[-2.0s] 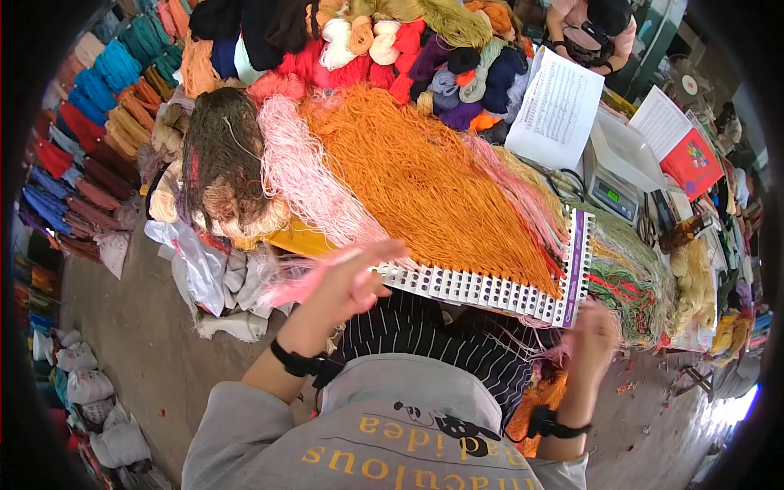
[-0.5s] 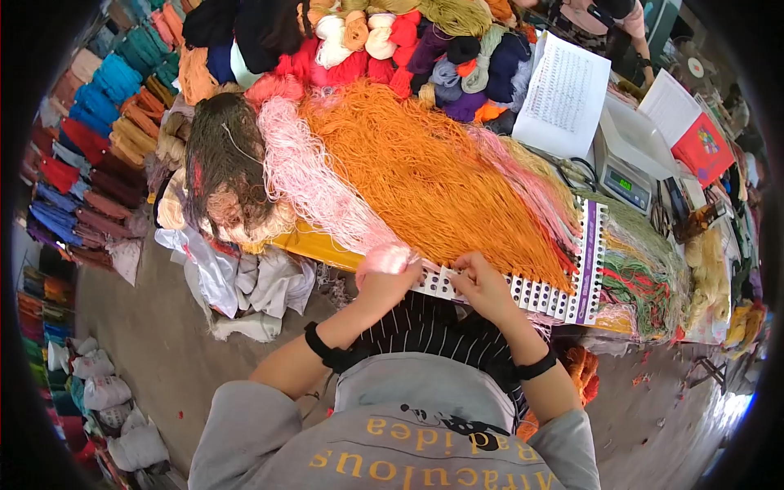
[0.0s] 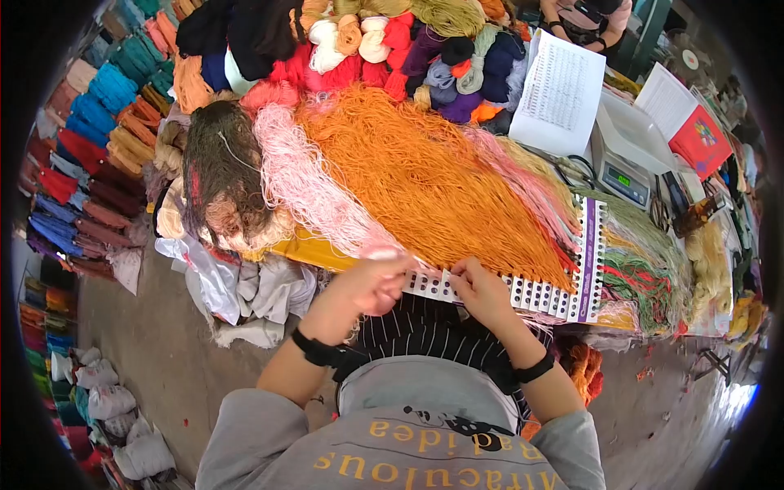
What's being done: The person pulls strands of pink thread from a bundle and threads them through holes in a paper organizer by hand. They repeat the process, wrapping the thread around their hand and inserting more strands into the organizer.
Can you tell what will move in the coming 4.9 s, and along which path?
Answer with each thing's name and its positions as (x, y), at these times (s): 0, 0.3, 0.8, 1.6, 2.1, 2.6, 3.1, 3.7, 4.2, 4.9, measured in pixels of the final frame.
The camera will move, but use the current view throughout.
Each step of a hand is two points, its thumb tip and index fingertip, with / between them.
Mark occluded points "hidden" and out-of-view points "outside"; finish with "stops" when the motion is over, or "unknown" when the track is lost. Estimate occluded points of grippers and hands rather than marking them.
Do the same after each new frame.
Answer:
pink thread bundle: (382, 261) (380, 247) (336, 270) (384, 285) (395, 282) (392, 276) (392, 279) (399, 293) (398, 293) (391, 284)
small tuft of pink strands: (428, 269) (421, 247) (392, 249) hidden hidden hidden hidden hidden hidden hidden
small tuft of pink strands: hidden hidden hidden hidden (457, 291) (456, 309) (471, 309) (478, 299) (471, 308) (469, 311)
left hand: (406, 257)/(415, 265) (418, 251)/(432, 238) (326, 217)/(330, 218) (437, 273)/(465, 276) (435, 262)/(466, 265) (424, 258)/(455, 260) (428, 261)/(461, 280) (459, 281)/(492, 281) (450, 273)/(492, 283) (427, 264)/(463, 272)
right hand: (454, 281)/(460, 272) (462, 276)/(463, 271) (462, 276)/(462, 274) (447, 300)/(446, 292) (475, 302)/(469, 312) (486, 302)/(477, 316) (482, 326)/(465, 346) (464, 310)/(463, 310) (492, 303)/(483, 309) (494, 305)/(490, 317)

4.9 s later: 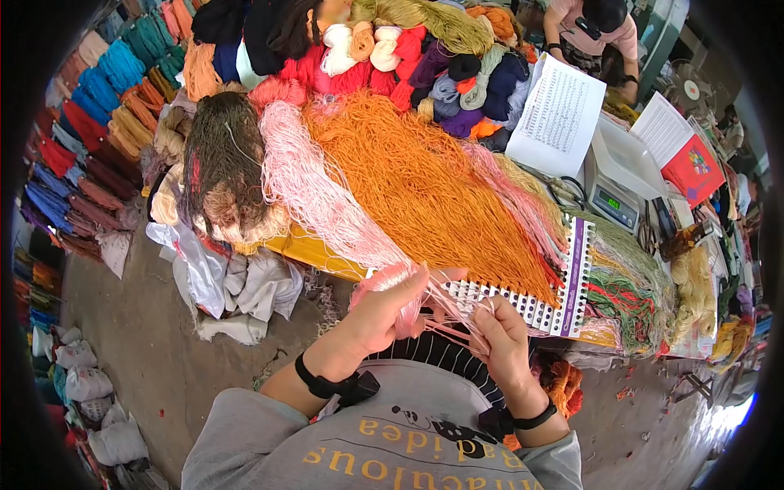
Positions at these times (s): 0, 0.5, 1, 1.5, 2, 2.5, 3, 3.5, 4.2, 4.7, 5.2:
pink thread bundle: (386, 283) (387, 283) (387, 281) (386, 276) (385, 276) (402, 301) (394, 290) (392, 291) (384, 276) (350, 298) (277, 280)
small tuft of pink strands: (458, 314) (469, 308) (466, 307) (464, 308) (459, 309) (488, 310) (474, 304) (466, 307) (461, 309) (510, 305) (583, 361)
left hand: (421, 266)/(455, 277) (424, 275)/(463, 286) (423, 268)/(456, 282) (423, 268)/(437, 269) (418, 266)/(452, 270) (409, 262)/(455, 304) (442, 279)/(483, 290) (442, 270)/(484, 285) (417, 256)/(451, 269) (331, 242)/(346, 262) (195, 235)/(213, 213)
right hand: (482, 310)/(478, 321) (491, 307)/(481, 315) (496, 307)/(488, 319) (495, 309)/(488, 321) (487, 317)/(471, 323) (544, 297)/(527, 310) (472, 312)/(462, 310) (476, 314)/(467, 316) (487, 312)/(475, 323) (600, 305)/(593, 307) (694, 375)/(687, 380)

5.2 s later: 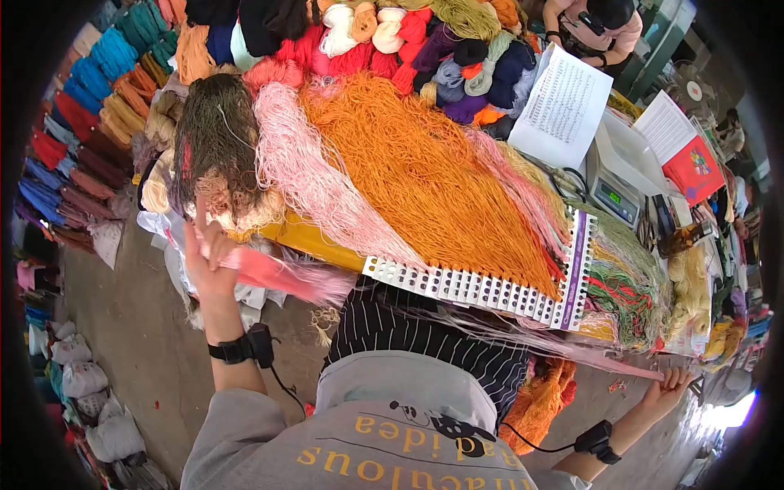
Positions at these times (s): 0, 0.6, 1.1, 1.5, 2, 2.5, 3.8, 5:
pink thread bundle: (272, 271) (382, 276) (386, 270) (393, 267) (386, 261) (399, 264) (397, 279) (401, 263)
white perforated paper organizer: (472, 288) (480, 294) (483, 291) (483, 292) (486, 290) (488, 291) (495, 296) (495, 296)
small tuft of pink strands: (582, 355) (455, 282) (450, 278) (454, 276) (439, 269) (453, 258) hidden hidden
left hand: (186, 224)/(204, 201) (432, 271)/(444, 276) (447, 277)/(448, 279) (446, 276)/(446, 286) (427, 263)/(429, 280) (451, 278)/(453, 284) (459, 273)/(481, 278) (439, 247)/(465, 250)
right hand: (690, 374)/(683, 378) (461, 279)/(460, 280) (459, 280)/(461, 279) (456, 281)/(456, 275) (456, 281)/(462, 273) (466, 278)/(467, 272) (448, 305)/(447, 300) (497, 304)/(486, 314)

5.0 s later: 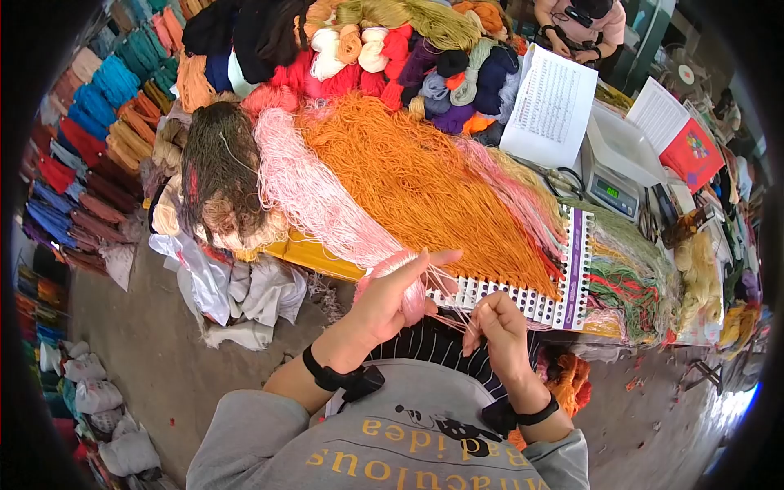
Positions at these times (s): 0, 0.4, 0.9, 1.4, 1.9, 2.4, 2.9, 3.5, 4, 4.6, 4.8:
pink thread bundle: (390, 271) (388, 272) (387, 287) (392, 285) (387, 277) (385, 275) (325, 287) (298, 283) (391, 284) (393, 277) (395, 276)
small tuft of pink strands: (456, 311) (448, 303) (471, 297) (466, 296) (466, 304) (464, 306) (540, 312) (589, 350) (459, 286) stops
left hand: (424, 253)/(452, 255) (428, 253)/(459, 262) (442, 262)/(483, 277) (442, 264)/(484, 277) (426, 255)/(466, 268) (421, 255)/(463, 264) (299, 234)/(322, 239) (362, 272)/(384, 251) (457, 290)/(452, 292) (451, 286)/(456, 290) (451, 285)/(453, 292)
right hand: (486, 305)/(477, 315) (470, 316)/(456, 327) (475, 299)/(465, 303) (474, 306)/(466, 309) (492, 302)/(483, 315) (488, 307)/(480, 318) (645, 313)/(633, 308) (623, 316)/(622, 307) (467, 285)/(467, 285) (463, 286)/(464, 284) (459, 287)/(462, 284)

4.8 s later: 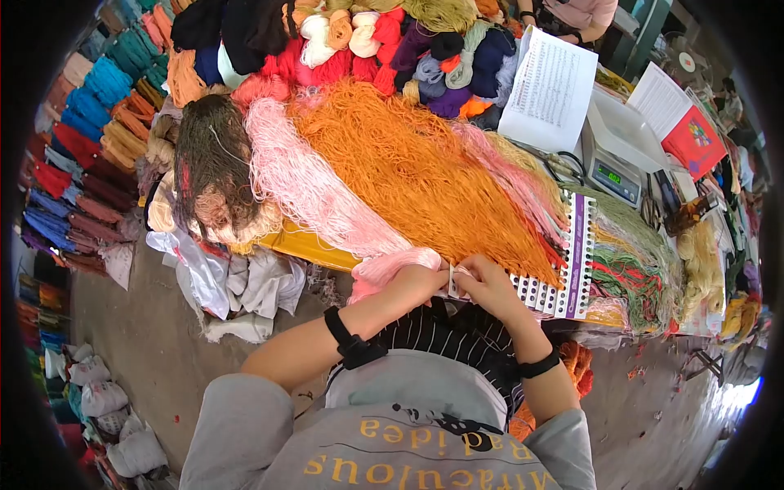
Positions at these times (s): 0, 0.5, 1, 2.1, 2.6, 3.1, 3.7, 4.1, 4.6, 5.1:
pink thread bundle: (392, 266) (388, 260) (397, 242) (283, 204) (398, 282) (401, 275) (393, 273) (399, 287) (407, 283) (398, 273)
small tuft of pink strands: (453, 272) (438, 267) (434, 244) (394, 233) hidden hidden hidden hidden hidden hidden
small tuft of pink strands: hidden hidden hidden hidden (447, 296) (454, 302) (465, 298) (471, 297) stops
left hand: (450, 273)/(451, 281) (432, 258)/(435, 275) (429, 242)/(446, 252) (290, 133)/(308, 137) (448, 266)/(481, 279) (431, 254)/(464, 265) (431, 259)/(460, 287) (454, 267)/(482, 267) (451, 262)/(480, 254) (436, 255)/(465, 247)
right hand: (458, 276)/(461, 273) (458, 277)/(464, 267) (464, 273)/(467, 268) (468, 274)/(466, 272) (454, 304)/(452, 302) (481, 295)/(475, 307) (474, 313)/(457, 338) (464, 297)/(455, 299) (487, 298)/(474, 297) (501, 296)/(494, 304)

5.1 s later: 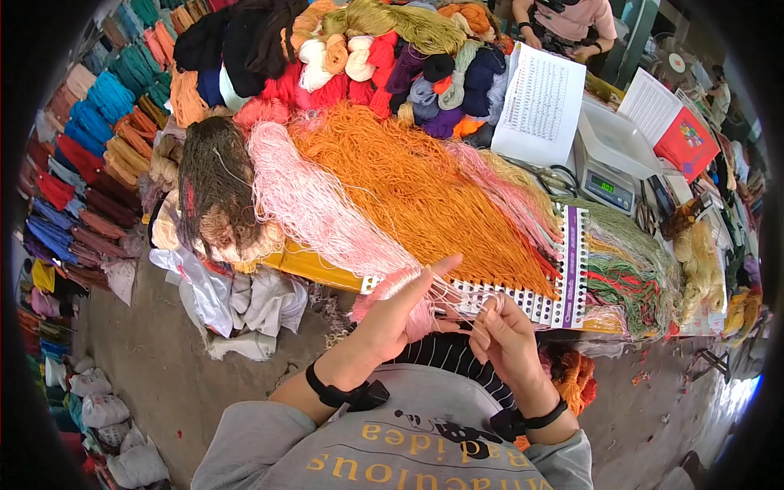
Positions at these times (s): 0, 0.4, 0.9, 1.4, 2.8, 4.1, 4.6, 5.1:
pink thread bundle: (394, 289) (391, 286) (390, 285) (393, 286) (405, 301) (317, 266) (381, 275) (393, 290)
small tuft of pink strands: (463, 306) (462, 308) (457, 309) (451, 318) (477, 300) (567, 365) (536, 336) (464, 292)
left hand: (429, 271)/(458, 263) (424, 268)/(454, 263) (422, 268)/(452, 263) (422, 269)/(457, 277) (439, 273)/(479, 277) (298, 222)/(345, 212) (404, 262)/(430, 274) (453, 291)/(455, 300)
right hand: (493, 308)/(487, 315) (490, 311)/(484, 321) (485, 316)/(483, 324) (462, 345)/(449, 354) (488, 304)/(482, 304) (708, 394)/(700, 400) (501, 305)/(501, 299) (473, 288)/(473, 291)

